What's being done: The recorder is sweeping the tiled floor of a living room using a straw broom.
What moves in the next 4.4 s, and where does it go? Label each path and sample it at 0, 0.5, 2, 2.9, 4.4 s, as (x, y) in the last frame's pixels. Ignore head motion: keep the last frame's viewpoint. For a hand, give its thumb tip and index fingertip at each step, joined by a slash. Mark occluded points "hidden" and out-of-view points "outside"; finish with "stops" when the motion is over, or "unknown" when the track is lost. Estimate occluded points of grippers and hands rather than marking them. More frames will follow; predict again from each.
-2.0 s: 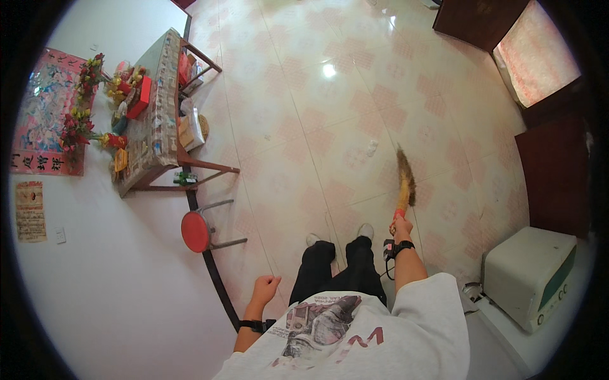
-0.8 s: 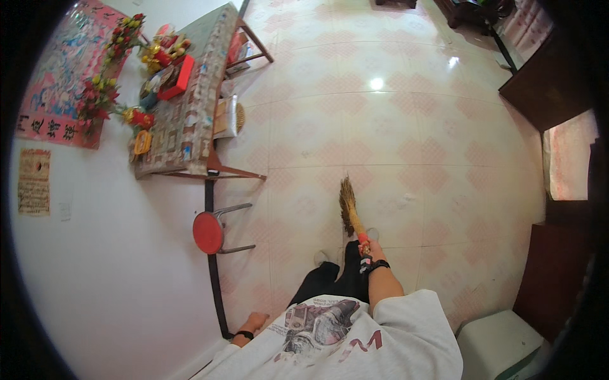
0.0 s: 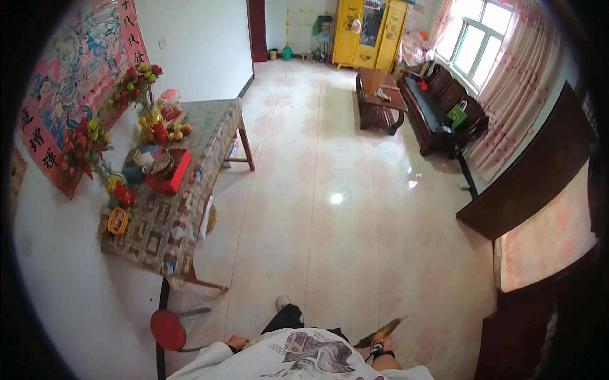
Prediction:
straw broom with red handle: (383, 332) (348, 290) (353, 163) (347, 90) (340, 61)
left hand: (247, 340)/(243, 343) (255, 259)/(253, 262) (278, 137)/(275, 141) (302, 98)/(301, 100) (313, 69)/(313, 71)
right hand: (384, 337)/(381, 339) (369, 298)/(364, 298) (365, 165)/(360, 164) (360, 96)/(359, 97) (351, 62)/(351, 63)

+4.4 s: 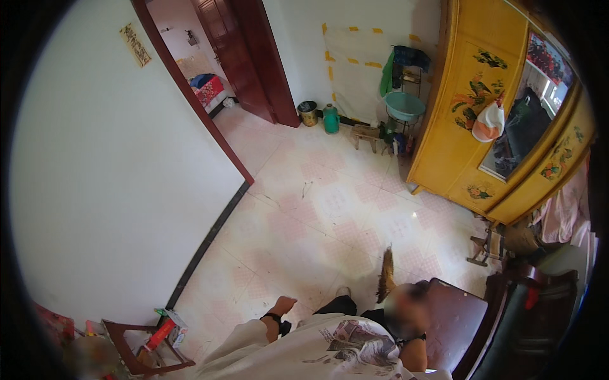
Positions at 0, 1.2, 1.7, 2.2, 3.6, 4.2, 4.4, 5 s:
straw broom with red handle: (386, 277) (389, 195) (370, 147) (337, 160) (334, 153) (293, 194) (293, 187) (321, 133)
left hand: (292, 303)/(295, 302) (328, 289)/(333, 293) (309, 240)/(309, 244) (362, 241)/(369, 247) (407, 241)/(415, 244) (380, 198)/(390, 198) (379, 202)/(389, 202) (375, 189)/(381, 188)
right hand: (407, 301)/(405, 303) (410, 197)/(409, 198) (377, 151)/(379, 152) (336, 180)/(338, 180) (341, 155)/(344, 154) (304, 169)/(307, 172) (305, 154)/(309, 159) (310, 136)/(314, 136)

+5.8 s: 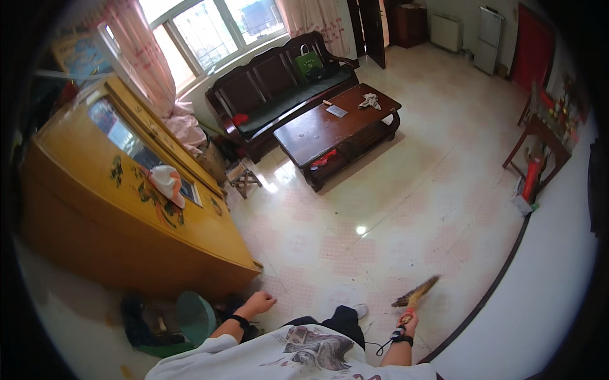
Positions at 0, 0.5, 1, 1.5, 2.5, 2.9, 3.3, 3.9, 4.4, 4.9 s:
straw broom with red handle: (416, 296) (364, 288) (310, 324) (408, 280) (282, 311) (334, 264) (392, 228) (302, 234) (319, 214) (377, 199)
left hand: (275, 300)/(270, 303) (285, 352)/(281, 355) outside (322, 366)/(315, 372) (281, 374)/outside (282, 344)/(278, 353) (276, 312)/(271, 321) (259, 280)/(255, 287) (251, 269)/(245, 275) (295, 190)/(286, 193)
right hand: (414, 310)/(412, 312) (374, 308)/(375, 312) (330, 329)/(329, 332) (427, 293)/(425, 297) (308, 312)/(309, 316) (364, 271)/(361, 275) (389, 247)/(388, 251) (321, 245)/(320, 249) (336, 227)/(335, 231) (387, 213)/(385, 216)

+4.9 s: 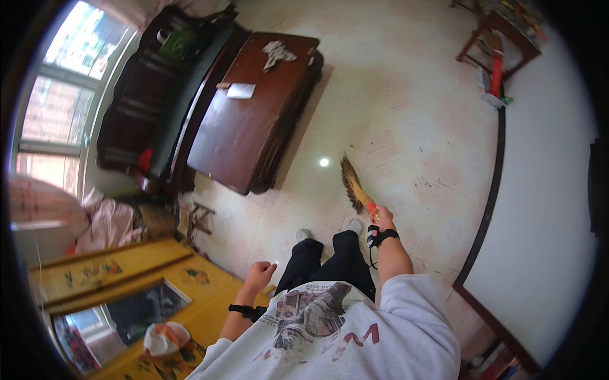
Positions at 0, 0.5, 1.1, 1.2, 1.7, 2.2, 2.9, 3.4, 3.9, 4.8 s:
straw broom with red handle: (359, 192) (407, 208) (345, 290) (346, 284) (426, 192) (435, 188) (439, 262) (465, 175) (456, 156) (494, 205)
left hand: (275, 265)/(267, 274) (266, 207)/(259, 208) (288, 185)/(280, 184) (285, 182)/(275, 181) (315, 171)/(302, 170) (344, 148)/(333, 146) (373, 154)/(363, 153) (402, 188)/(391, 190) (376, 174)/(366, 179) (403, 179)/(393, 182)
right hand: (378, 205)/(377, 209) (393, 244)/(392, 245) (349, 291)/(347, 292) (354, 283)/(351, 284) (409, 207)/(407, 203) (426, 223)/(423, 221) (438, 259)/(436, 262) (455, 185)/(454, 185) (469, 193)/(463, 193) (489, 211)/(490, 214)

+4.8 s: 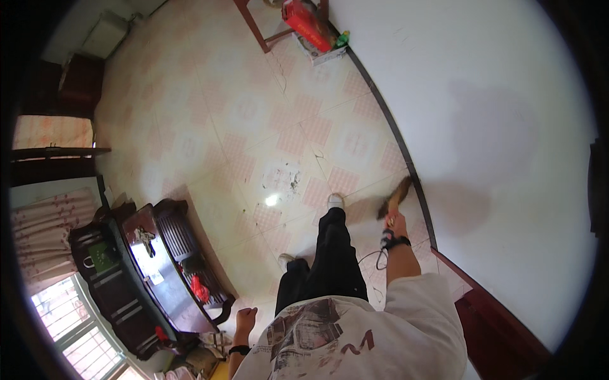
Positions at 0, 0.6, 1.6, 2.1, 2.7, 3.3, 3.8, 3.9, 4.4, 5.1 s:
straw broom with red handle: (395, 200) (312, 172) (391, 127) (336, 131) (343, 112) (352, 59) (309, 87) (302, 105) (306, 189) (315, 188)
left hand: (256, 309)/(251, 317) (276, 314)/(276, 324) (312, 304)/(312, 313) (320, 289)/(322, 302) (299, 247)/(300, 258) (331, 249)/(333, 262) (376, 235)/(385, 248) (384, 236)/(393, 247) (412, 260)/(421, 261) (428, 255)/(436, 257)
right hand: (393, 212)/(394, 217) (346, 185)/(344, 190) (409, 145)/(408, 150) (344, 153)/(345, 157) (372, 116)/(369, 122) (359, 66)/(360, 68) (320, 101)/(327, 109) (321, 112)/(328, 117) (326, 175)/(336, 176) (324, 166)/(328, 164)

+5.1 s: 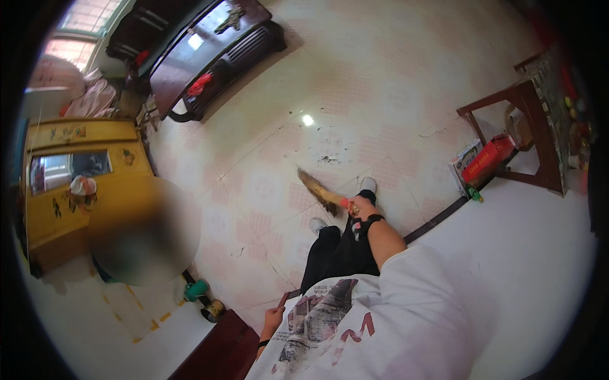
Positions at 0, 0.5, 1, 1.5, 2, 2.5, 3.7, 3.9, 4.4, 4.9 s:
straw broom with red handle: (325, 194) (376, 130) (352, 130) (247, 186) (289, 149) (342, 97) (265, 115) (301, 95) (360, 69) (331, 138)
left hand: (282, 306)/(282, 312) (288, 273)/(284, 285) (277, 257)/(274, 266) (259, 282)/(261, 289) (255, 273)/(254, 283) (243, 209)/(237, 221) (206, 232)/(205, 239) (202, 178)/(197, 187) (212, 109)/(203, 114) (228, 62)/(222, 65)
right hand: (348, 200)/(350, 203) (392, 139)/(394, 145) (354, 158)/(355, 162) (267, 188)/(268, 191) (314, 161)/(312, 165) (353, 116)/(353, 120) (287, 127)/(289, 130) (322, 108)/(324, 112) (341, 97)/(345, 102) (322, 152)/(318, 153)

